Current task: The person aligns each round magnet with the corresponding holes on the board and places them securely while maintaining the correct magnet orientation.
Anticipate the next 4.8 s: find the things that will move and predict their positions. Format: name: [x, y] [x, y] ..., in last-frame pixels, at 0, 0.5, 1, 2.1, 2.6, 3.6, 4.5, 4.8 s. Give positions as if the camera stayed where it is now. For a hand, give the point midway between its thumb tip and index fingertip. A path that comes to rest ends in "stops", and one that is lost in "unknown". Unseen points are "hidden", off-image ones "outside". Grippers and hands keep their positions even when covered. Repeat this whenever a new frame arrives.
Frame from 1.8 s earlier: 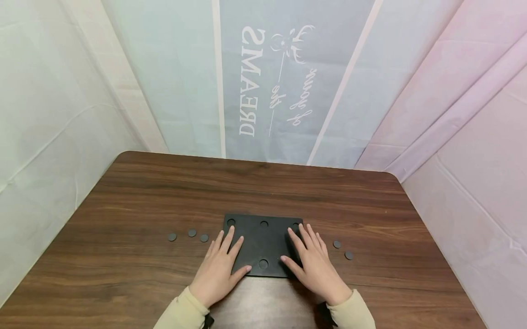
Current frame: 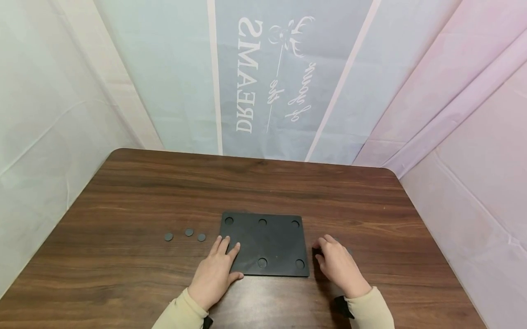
round dark gray magnet: [317, 251] [316, 253] [313, 254] [301, 259] stops
right hand: [320, 256] [322, 259] [317, 257] [305, 263] [304, 264] [304, 267] [303, 269] [305, 263]

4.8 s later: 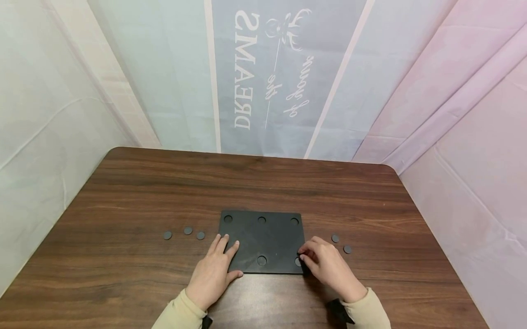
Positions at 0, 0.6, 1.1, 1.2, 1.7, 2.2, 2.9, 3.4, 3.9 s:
round dark gray magnet: [335, 239] hidden hidden hidden [325, 243] [320, 240] [306, 224] [297, 218] [293, 218]
right hand: [305, 259] [329, 240] [331, 240] [332, 241] [328, 248] [326, 244] [312, 228] [302, 221] [298, 220]

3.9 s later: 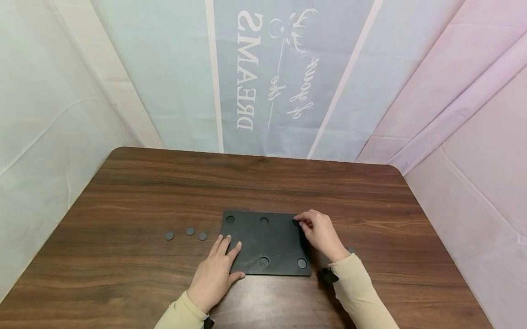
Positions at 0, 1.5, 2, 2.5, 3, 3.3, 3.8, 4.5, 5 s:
round dark gray magnet: [352, 251] hidden hidden hidden hidden hidden hidden [345, 252] [336, 251]
right hand: [301, 224] [302, 223] [309, 228] [321, 234] [331, 243] [336, 248] [345, 252] [348, 257] [341, 256]

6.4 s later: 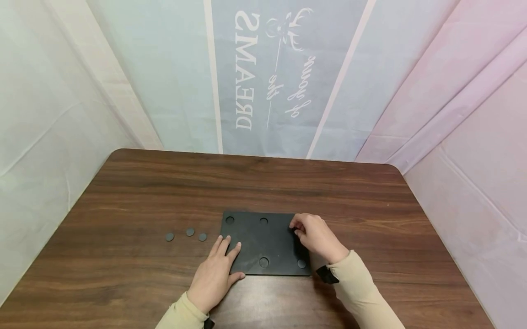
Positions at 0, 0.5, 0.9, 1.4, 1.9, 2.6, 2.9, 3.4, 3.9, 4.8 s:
round dark gray magnet: [294, 229] [276, 225] [266, 220] stops
right hand: [298, 233] [280, 226] [271, 221] [267, 220] [266, 219] [267, 218] [268, 219] [275, 222] [287, 239] [301, 265]

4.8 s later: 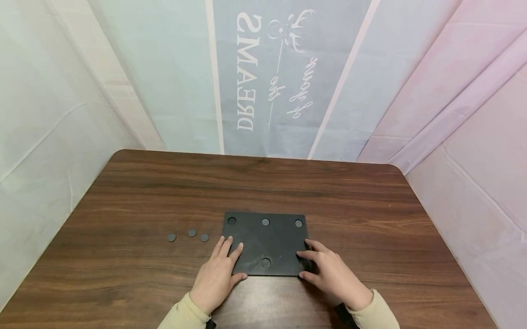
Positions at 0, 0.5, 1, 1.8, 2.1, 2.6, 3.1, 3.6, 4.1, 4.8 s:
round dark gray magnet: [204, 238] [204, 238] [204, 238] hidden hidden [216, 249] [224, 255] [229, 259] [229, 262] [228, 264]
left hand: [249, 264] [247, 261] [233, 247] [210, 247] [211, 247] [221, 253] [228, 259] stops

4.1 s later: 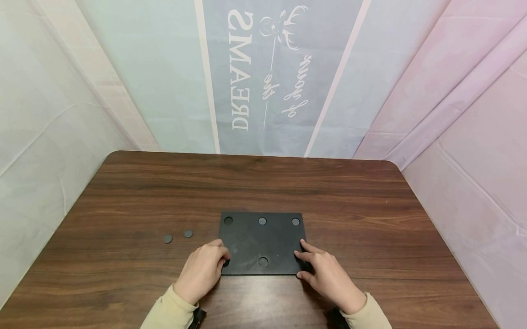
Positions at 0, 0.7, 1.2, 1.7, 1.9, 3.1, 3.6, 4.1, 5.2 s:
round dark gray magnet: [189, 233] [189, 233] hidden hidden hidden [212, 225] [226, 221] [228, 222] [229, 224]
left hand: [228, 264] [225, 262] [202, 250] [195, 247] [194, 246] [215, 227] [228, 221] [230, 222] [204, 232]

